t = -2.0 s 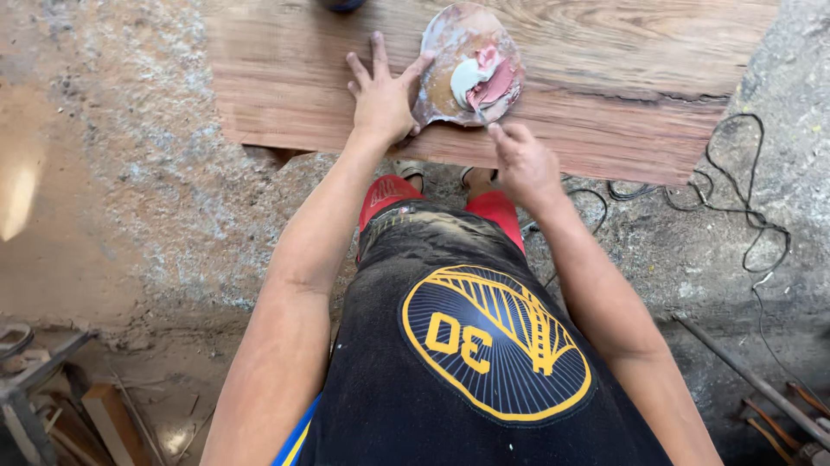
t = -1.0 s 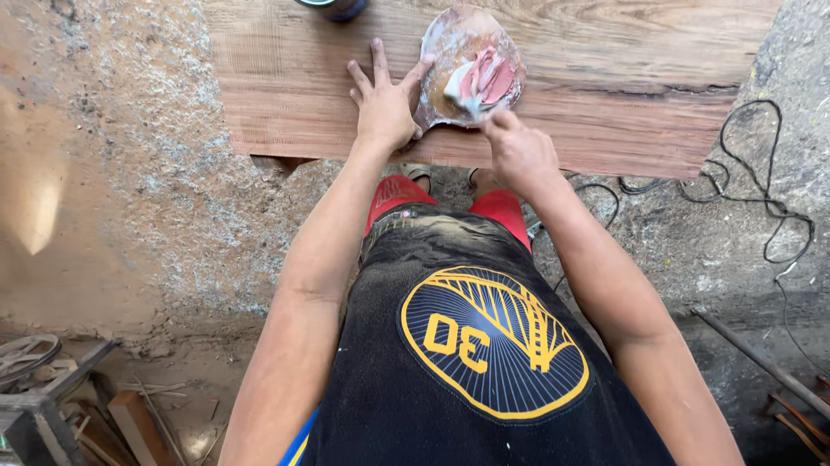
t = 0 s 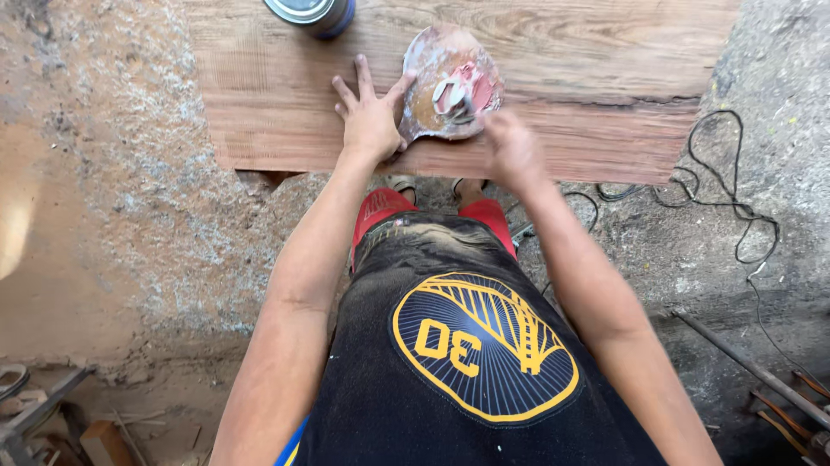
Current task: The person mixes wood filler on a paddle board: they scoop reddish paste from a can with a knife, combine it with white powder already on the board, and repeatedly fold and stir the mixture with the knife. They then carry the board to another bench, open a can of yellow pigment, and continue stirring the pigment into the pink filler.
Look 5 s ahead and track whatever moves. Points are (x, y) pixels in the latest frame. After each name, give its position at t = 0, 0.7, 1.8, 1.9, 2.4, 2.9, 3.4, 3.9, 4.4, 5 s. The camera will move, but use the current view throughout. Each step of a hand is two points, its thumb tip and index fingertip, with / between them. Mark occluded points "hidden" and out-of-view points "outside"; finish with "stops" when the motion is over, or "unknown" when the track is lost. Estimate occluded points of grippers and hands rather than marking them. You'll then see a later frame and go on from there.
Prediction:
dark metal mixing knife: (476, 109) (475, 112) (463, 138) (479, 130) (472, 111) (476, 133) (482, 97) (470, 132) (486, 91) (499, 88)
right hand: (502, 132)/(484, 114) (498, 130)/(485, 109) (495, 151)/(476, 127) (498, 148)/(477, 123) (495, 140)/(482, 127) (495, 148)/(486, 136) (500, 131)/(482, 118) (498, 134)/(476, 120) (499, 120)/(482, 113) (506, 115)/(492, 100)

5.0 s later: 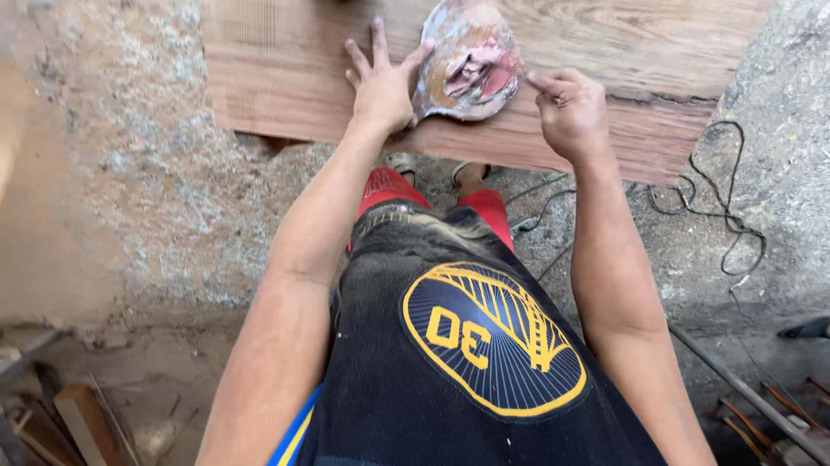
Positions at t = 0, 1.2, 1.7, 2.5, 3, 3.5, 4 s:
dark metal mixing knife: (519, 74) (493, 99) (517, 74) (539, 93) (525, 116) (509, 119) (525, 78)
right hand: (523, 104)/(511, 86) (529, 106)/(514, 89) (517, 113)/(502, 102) (557, 106)/(555, 108) (529, 133)/(528, 138) (514, 134)/(515, 140) (537, 114)/(526, 103)

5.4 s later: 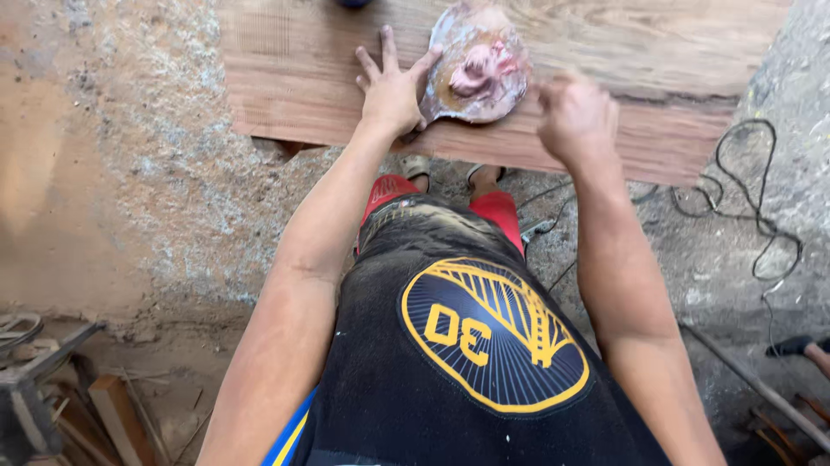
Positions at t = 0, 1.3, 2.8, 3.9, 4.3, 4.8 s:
dark metal mixing knife: (529, 82) (487, 85) (479, 119) (504, 104) (547, 79) (505, 125)
left hand: (418, 132)/(440, 49) (420, 119)/(434, 32) (415, 124)/(427, 40) stops
right hand: (528, 110)/(515, 96) (514, 109)/(495, 84) (510, 126)/(496, 104) (505, 124)/(497, 107) (557, 103)/(549, 82) (523, 134)/(523, 140)

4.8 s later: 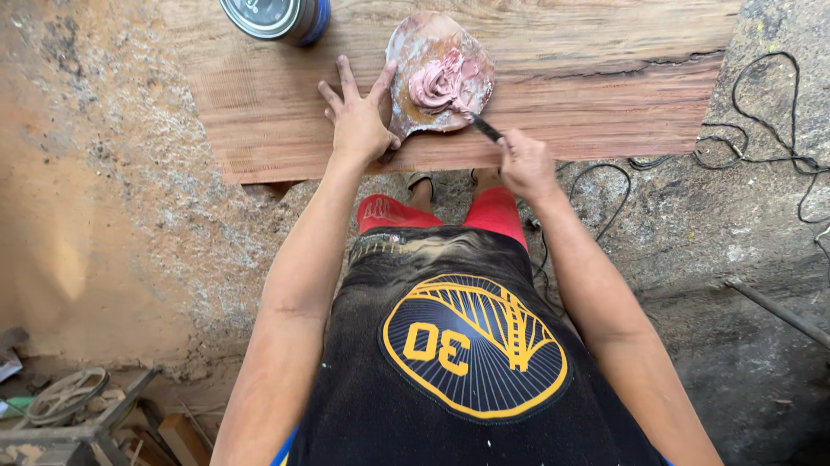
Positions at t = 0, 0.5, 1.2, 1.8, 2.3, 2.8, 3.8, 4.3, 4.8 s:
dark metal mixing knife: (484, 126) (472, 139) (503, 62) (493, 90) (481, 107) (462, 119) (500, 84) (481, 81) (471, 81)
left hand: (395, 148)/(394, 64) (393, 150)/(391, 65) (395, 143)/(392, 57) (397, 145)/(395, 60) (395, 148)/(396, 60) (396, 148)/(390, 61) (391, 144)/(354, 70) (399, 140)/(365, 65) (397, 138)/(360, 60)
right hand: (503, 131)/(505, 137) (491, 146)/(496, 152) (516, 87)/(507, 87) (503, 101)/(492, 95) (500, 113)/(502, 115) (474, 131)/(477, 136) (501, 102)/(500, 93) (496, 108)/(482, 87) (485, 107)/(472, 95)

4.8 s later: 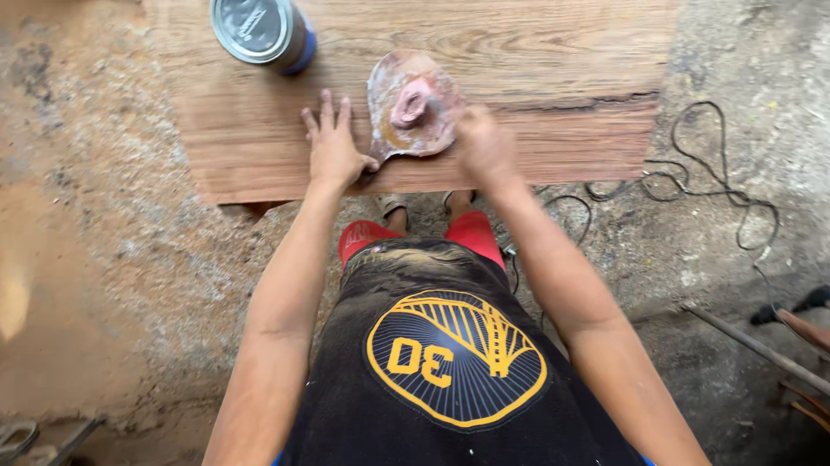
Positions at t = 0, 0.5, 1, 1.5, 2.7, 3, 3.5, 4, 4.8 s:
dark metal mixing knife: (447, 115) (439, 126) (429, 124) (459, 121) (444, 123) (465, 111) (460, 120) (449, 140) (419, 155)
right hand: (461, 139)/(449, 128) (447, 147)/(441, 136) (465, 129)/(454, 118) (458, 138)/(452, 133) (464, 141)/(453, 132) (485, 123)/(484, 125) (473, 134)/(475, 139) (459, 151)/(462, 158) (435, 161)/(438, 161)

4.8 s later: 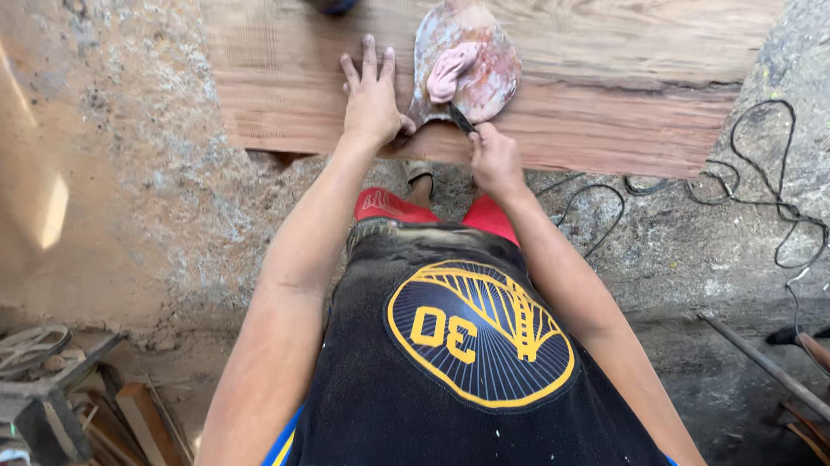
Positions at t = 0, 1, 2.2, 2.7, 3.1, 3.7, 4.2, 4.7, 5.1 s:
dark metal mixing knife: (460, 119) (508, 49) (495, 97) (482, 90) (520, 65) (491, 93) (524, 42) (511, 87) (497, 111)
left hand: (414, 130)/(389, 44) (419, 127)/(394, 43) (418, 117)/(395, 29) (417, 122)/(393, 35) (420, 120)/(394, 34) (421, 124)/(395, 38) (417, 126)/(392, 40) stops
right hand: (477, 128)/(479, 128) (526, 92)/(505, 75) (516, 113)/(503, 90) (515, 93)/(499, 80) (521, 77)/(505, 73) (522, 95)/(504, 89) (522, 87)/(512, 72) (530, 96)/(519, 91) (515, 112)/(518, 120)

